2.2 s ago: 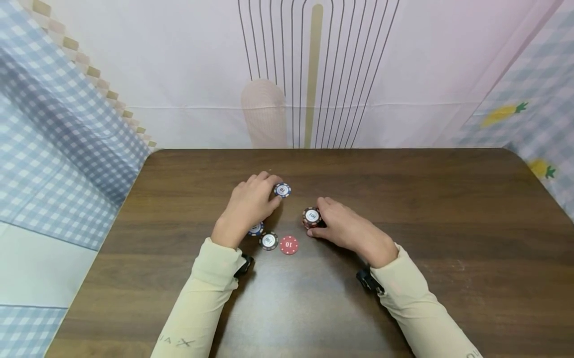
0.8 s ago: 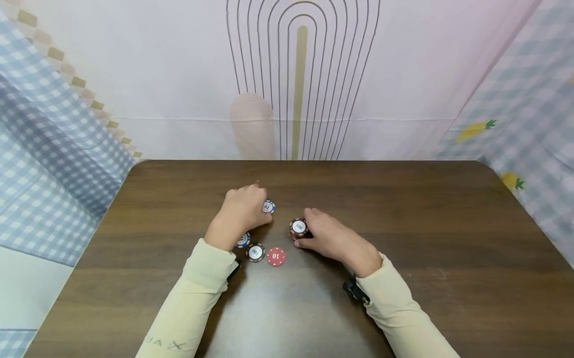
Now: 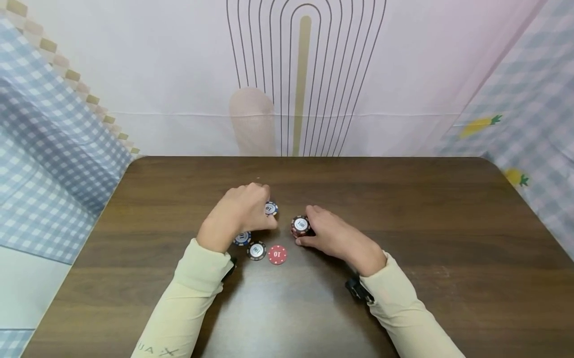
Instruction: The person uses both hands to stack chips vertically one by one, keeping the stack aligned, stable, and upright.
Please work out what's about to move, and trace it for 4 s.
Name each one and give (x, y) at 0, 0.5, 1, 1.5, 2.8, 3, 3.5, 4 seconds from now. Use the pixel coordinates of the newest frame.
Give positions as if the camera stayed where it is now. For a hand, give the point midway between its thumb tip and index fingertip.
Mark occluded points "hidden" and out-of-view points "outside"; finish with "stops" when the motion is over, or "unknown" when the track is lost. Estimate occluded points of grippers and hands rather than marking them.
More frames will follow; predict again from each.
blue and white poker chip: (270, 208) (278, 213) (290, 219) (299, 223) stops
left hand: (268, 214) (277, 217) (290, 222) (298, 226) (298, 224) (299, 224) (299, 224) (287, 208)

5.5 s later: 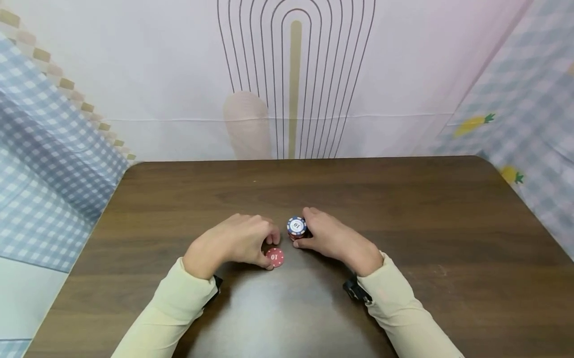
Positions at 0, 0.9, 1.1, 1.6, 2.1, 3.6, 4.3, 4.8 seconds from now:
red poker chip marked 10: (274, 258) (275, 256) (275, 252) (275, 242) (285, 224) (297, 225) stops
left hand: (275, 257) (272, 260) (272, 257) (274, 245) (285, 227) (298, 225) (298, 224) (283, 221)

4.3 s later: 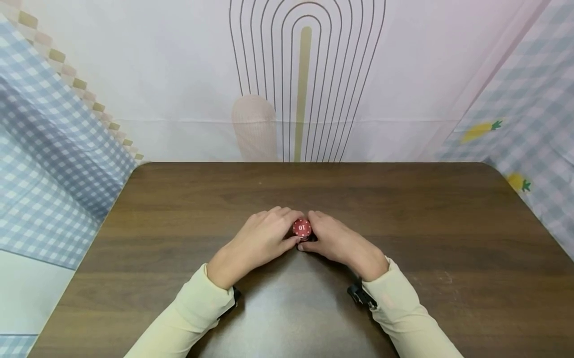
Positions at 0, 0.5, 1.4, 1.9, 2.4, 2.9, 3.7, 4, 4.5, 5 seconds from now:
blue and white poker chip: hidden hidden (246, 242) (246, 241) (248, 232) (267, 219) (295, 223) (301, 224) stops
left hand: (303, 227) (289, 223) (245, 245) (239, 244) (250, 236) (269, 223) (300, 222) (307, 225) stops

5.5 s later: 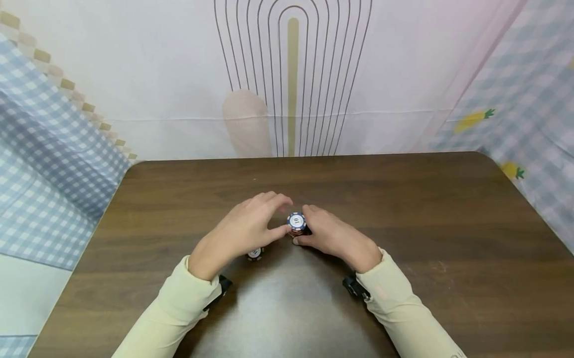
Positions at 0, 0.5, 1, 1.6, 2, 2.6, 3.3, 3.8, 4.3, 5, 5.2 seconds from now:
black and white poker chip: (255, 253) (255, 253) (255, 249) (257, 251) (259, 247) (267, 232) (279, 220) (290, 221) (295, 221) stops
left hand: (292, 218) (265, 246) (259, 254) (255, 254) (260, 250) (271, 233) (287, 217) (296, 218) stops

